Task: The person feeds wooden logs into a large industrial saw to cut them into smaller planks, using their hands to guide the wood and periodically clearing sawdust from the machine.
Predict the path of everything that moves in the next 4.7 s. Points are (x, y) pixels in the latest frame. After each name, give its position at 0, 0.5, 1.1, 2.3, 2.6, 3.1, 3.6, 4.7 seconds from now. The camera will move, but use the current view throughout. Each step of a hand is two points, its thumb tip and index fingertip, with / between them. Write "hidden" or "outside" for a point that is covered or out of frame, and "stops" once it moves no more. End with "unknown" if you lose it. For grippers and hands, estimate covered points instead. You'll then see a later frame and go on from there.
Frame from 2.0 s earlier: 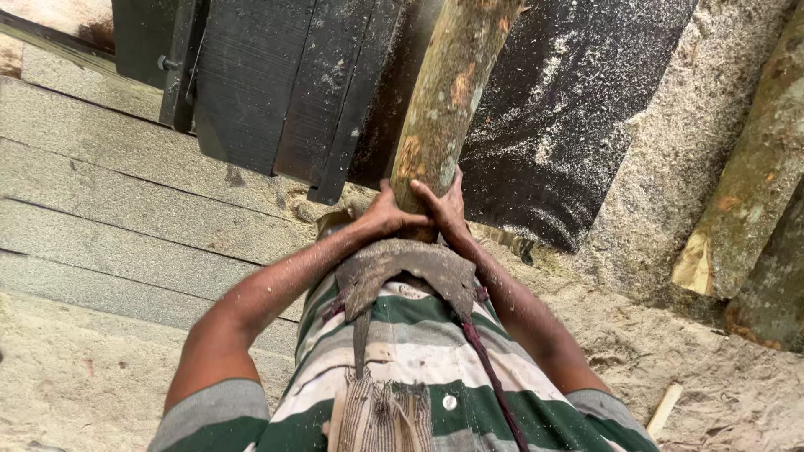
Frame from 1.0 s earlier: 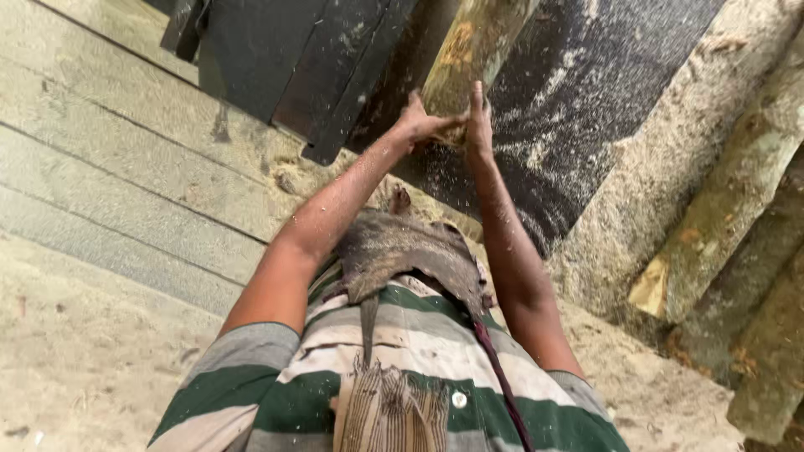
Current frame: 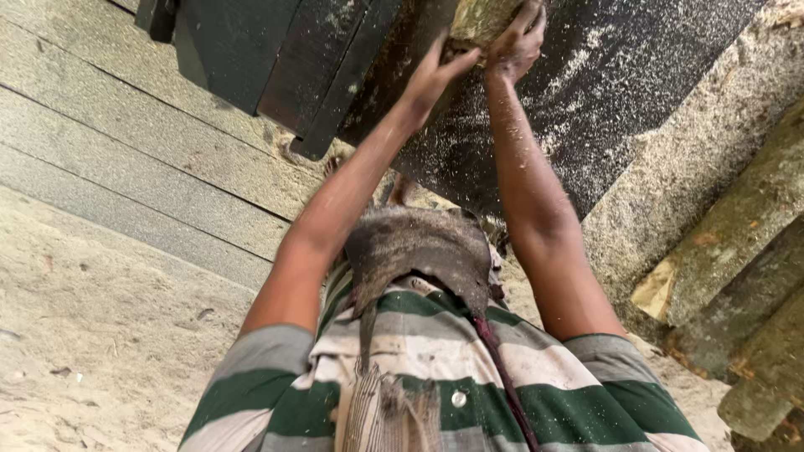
short log with lichen-spotted bark: (484, 18) (477, 22) hidden (379, 241) (391, 195) (427, 124) (446, 96) (447, 45)
left hand: (473, 55)/(443, 31) (351, 257)/(340, 242) (319, 265)/(312, 254) (327, 329)/(321, 289) (356, 291)/(322, 230) (377, 235)/(350, 171) (413, 159)/(389, 93) (383, 103)/(397, 50)
right hand: (538, 8)/(547, 9) outside (510, 222)/(550, 224) (357, 309)/(392, 283) (369, 259)/(409, 243) (403, 200)/(434, 196) (439, 130)/(461, 135) (459, 67)/(485, 77)

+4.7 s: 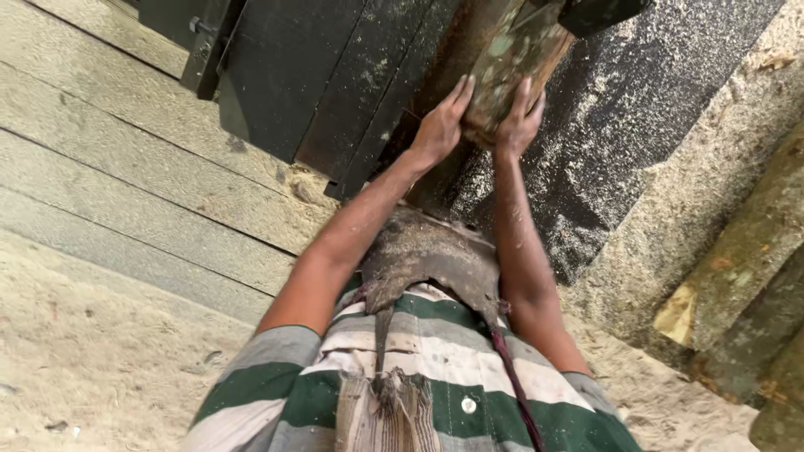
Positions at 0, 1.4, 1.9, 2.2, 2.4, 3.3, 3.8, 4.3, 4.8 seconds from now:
short log with lichen-spotted bark: (519, 63) (530, 114) (505, 244) (450, 273) (452, 249) (490, 147) (470, 113) (437, 73) hidden
left hand: (453, 121)/(471, 71) (292, 316)/(292, 324) (386, 361)/(387, 329) (353, 373)/(367, 348) (346, 351)/(371, 327) (415, 227)/(419, 202) (433, 167)/(431, 121) (400, 129)/(390, 97) (292, 355)/(264, 356)
right hand: (528, 82)/(548, 88) (527, 222)/(528, 212) (468, 242)/(546, 240) (398, 278)/(472, 276) (400, 264)/(469, 259) (424, 203)/(474, 199) (454, 124)/(493, 129) (418, 222)/(451, 190) (526, 269)/(569, 271)

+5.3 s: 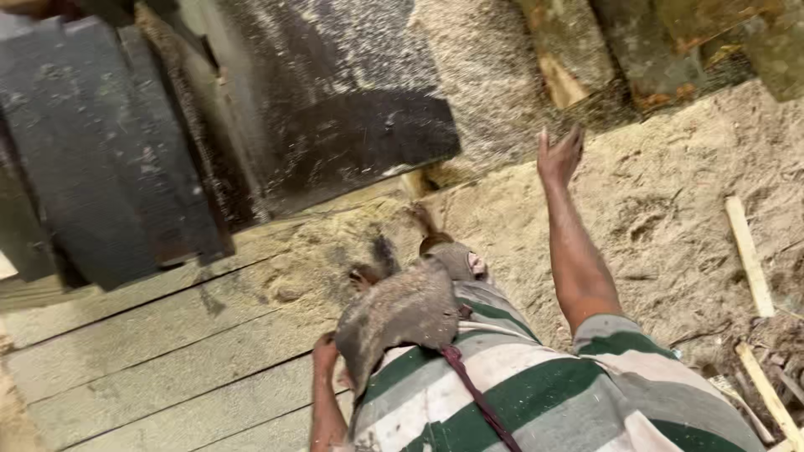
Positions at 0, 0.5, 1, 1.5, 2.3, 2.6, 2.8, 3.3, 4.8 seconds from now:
long log with a pale notched end: (565, 44) outside (477, 3) (344, 62) (298, 50) (285, 66) (303, 143) (317, 292) (354, 249)
left hand: (341, 322)/(334, 323) (340, 284)/(332, 285) (342, 288)/(331, 290) (344, 224)/(336, 223) (391, 138)/(402, 154) (384, 162)/(399, 156) (382, 227)/(390, 232) (427, 400)/(425, 398) (429, 351)/(414, 318)
right hand: (542, 127)/(583, 116) (575, 29)/(612, 20) (471, 94)/(520, 65) (396, 141)/(425, 96) (362, 101)/(400, 57) (376, 126)/(416, 88) (378, 193)/(412, 155) (395, 366)/(420, 306) (416, 315)/(448, 259)

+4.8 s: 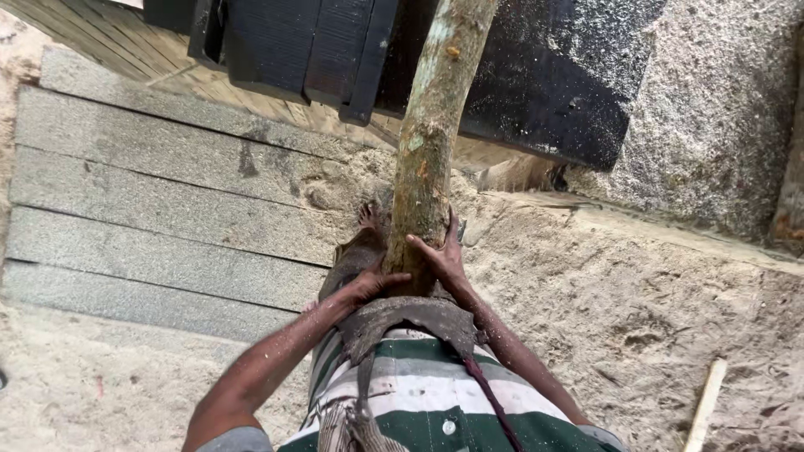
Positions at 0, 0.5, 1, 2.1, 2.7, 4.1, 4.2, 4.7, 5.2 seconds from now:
long log with a pale notched end: (435, 126) (465, 106) (495, 29) outside outside outside outside (502, 114) (430, 159)
left hand: (407, 279)/(397, 249) (427, 253)/(410, 220) (444, 197)/(435, 193) (507, 44)/(472, 65) (500, 59)/(472, 51) (357, 220)/(348, 219) (360, 211)/(353, 206) (409, 217)/(401, 208) (399, 241)/(385, 225)
right hand: (411, 242)/(461, 210) (433, 214)/(476, 175) (450, 149)/(496, 114) outside outside (633, 144)/(672, 154) (607, 152)/(641, 160) (528, 185)/(516, 189) (422, 218)/(427, 201)

